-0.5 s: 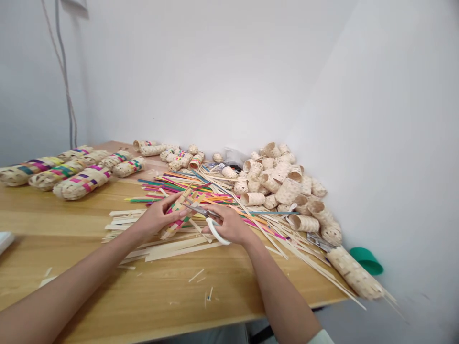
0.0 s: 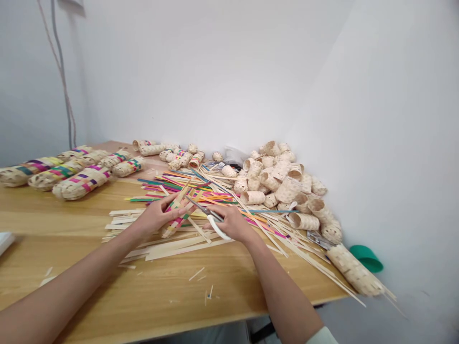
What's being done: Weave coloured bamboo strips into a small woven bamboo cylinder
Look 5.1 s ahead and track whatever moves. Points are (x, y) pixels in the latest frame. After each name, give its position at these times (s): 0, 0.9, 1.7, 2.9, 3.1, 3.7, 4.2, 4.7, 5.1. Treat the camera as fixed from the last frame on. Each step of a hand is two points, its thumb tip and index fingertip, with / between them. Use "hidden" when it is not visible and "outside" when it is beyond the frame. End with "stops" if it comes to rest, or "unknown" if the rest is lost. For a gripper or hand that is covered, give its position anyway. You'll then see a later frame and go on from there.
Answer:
small woven bamboo cylinder with green, pink and yellow bands: (176, 212) (177, 209) (177, 213) (177, 201) (176, 200) (174, 220) (174, 220) (175, 208) (177, 215)
left hand: (189, 210)/(186, 193) (191, 209)/(187, 194) (190, 210)/(190, 193) (189, 210)/(181, 186) (190, 209)/(180, 184) (185, 203)/(191, 194) (186, 203)/(189, 193) (183, 202)/(182, 184) (189, 211)/(188, 187)
right hand: (203, 224)/(202, 215) (201, 231)/(198, 213) (199, 230)/(196, 223) (200, 231)/(199, 209) (200, 229)/(199, 212) (203, 231)/(201, 213) (204, 227)/(207, 223) (211, 222)/(209, 201) (204, 228)/(202, 206)

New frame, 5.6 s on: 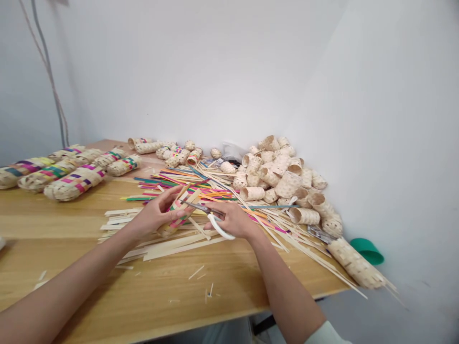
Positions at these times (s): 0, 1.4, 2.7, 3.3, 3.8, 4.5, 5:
small woven bamboo cylinder with green, pink and yellow bands: (178, 210) (181, 205) (180, 209) (176, 202) (181, 203) stops
left hand: (189, 209)/(186, 186) (189, 206)/(185, 193) (191, 209)/(186, 195) (188, 208)/(177, 190) (189, 211)/(178, 191) (188, 209)/(176, 190) (186, 211)/(181, 192)
right hand: (203, 225)/(199, 210) (206, 220)/(204, 206) (207, 221)/(202, 210) (206, 222)/(206, 202) (200, 219)/(200, 204) (199, 221)/(198, 211) (199, 221)/(200, 213)

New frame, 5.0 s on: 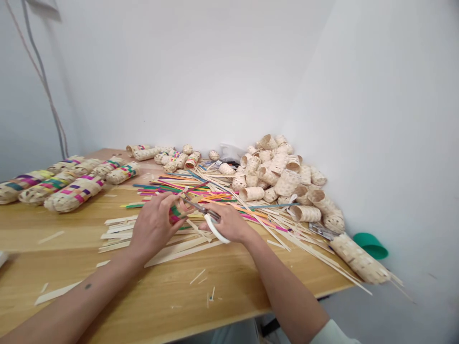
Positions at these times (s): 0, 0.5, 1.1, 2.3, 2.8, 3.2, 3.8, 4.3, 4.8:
small woven bamboo cylinder with green, pink and yellow bands: (179, 209) (175, 201) (172, 199) (176, 206) (176, 213) (172, 221) (195, 197) (217, 182) (246, 176)
white-handled scissors: (208, 214) (214, 209) (255, 210) (270, 222) stops
left hand: (184, 215)/(179, 196) (183, 209)/(172, 189) (168, 199)/(173, 185) (182, 212)/(182, 192) (169, 197)/(182, 192) (169, 196)/(189, 203) (93, 198)/(77, 212) (108, 201)/(111, 201) (229, 274)/(241, 274)
right hand: (198, 225)/(199, 216) (206, 224)/(202, 202) (249, 205)/(246, 199) (179, 213)/(181, 189) (176, 217)/(187, 186) (181, 210)/(184, 192) (205, 187)/(205, 183) (231, 176)/(229, 178) (259, 170)/(247, 166)

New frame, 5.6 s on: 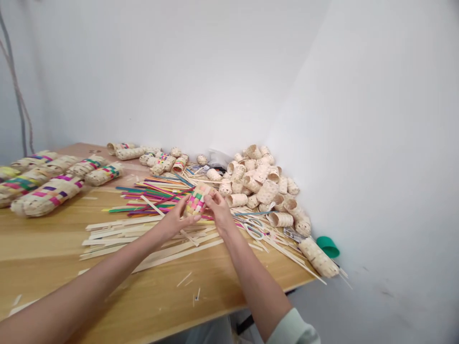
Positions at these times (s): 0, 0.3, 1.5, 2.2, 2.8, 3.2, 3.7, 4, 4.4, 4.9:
small woven bamboo cylinder with green, pink and yellow bands: (197, 202) (177, 199) (178, 199) (175, 210) (175, 211) (176, 211) (176, 212) (176, 212) (188, 203) (186, 205)
left hand: (203, 213)/(197, 194) (176, 202)/(181, 199) (182, 211)/(176, 194) (175, 205)/(176, 197) (173, 206)/(174, 195) (174, 208)/(176, 194) (176, 207)/(178, 193) (175, 203)/(178, 195) (178, 207)/(183, 199) (180, 212)/(182, 203)
right hand: (204, 196)/(204, 191) (195, 192)/(197, 181) (197, 197)/(195, 188) (180, 208)/(176, 201) (180, 210)/(176, 204) (181, 209)/(175, 203) (181, 207)/(173, 203) (179, 210)/(175, 199) (196, 198)/(191, 198) (192, 202)/(189, 195)

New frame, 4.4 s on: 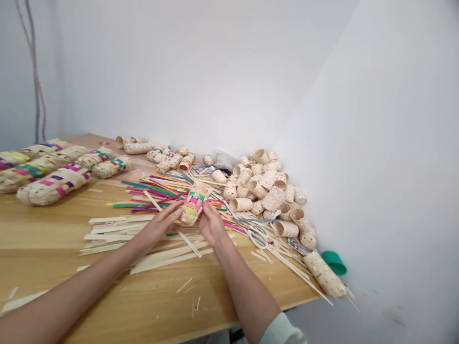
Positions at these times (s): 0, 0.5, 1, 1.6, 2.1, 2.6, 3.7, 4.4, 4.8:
small woven bamboo cylinder with green, pink and yellow bands: (194, 204) (191, 206) (187, 208) (184, 212) (182, 212) (182, 213) (176, 205) stops
left hand: (183, 209)/(188, 200) (185, 214)/(186, 204) (181, 208)/(182, 206) (178, 205)/(182, 207) (177, 204)/(185, 203) (177, 202)/(186, 202) (169, 198)/(183, 194) (163, 198)/(180, 201) (172, 199)/(184, 198)
right hand: (202, 200)/(196, 199) (198, 203)/(195, 195) (195, 205)/(191, 197) (188, 209)/(187, 198) (187, 211)/(185, 199) (183, 214)/(185, 197) (170, 226)/(184, 195) (172, 224)/(178, 201) (191, 210)/(186, 201)

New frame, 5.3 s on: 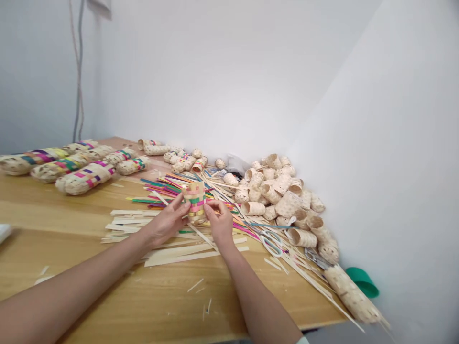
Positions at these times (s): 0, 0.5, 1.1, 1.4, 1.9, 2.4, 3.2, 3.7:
small woven bamboo cylinder with green, pink and yellow bands: (195, 203) (195, 203) (194, 200) (196, 204) (209, 196) (210, 196) (158, 173) (126, 159)
left hand: (195, 201)/(195, 191) (199, 207)/(196, 188) (195, 200)/(194, 185) (192, 197)/(194, 186) (199, 204)/(200, 196) (202, 211)/(201, 197) unknown
right hand: (206, 205)/(206, 207) (203, 206)/(205, 214) (203, 205)/(205, 200) (195, 212)/(203, 195) (213, 199)/(212, 191) (211, 201)/(209, 192) (222, 197)/(215, 193) (222, 198)/(217, 193)

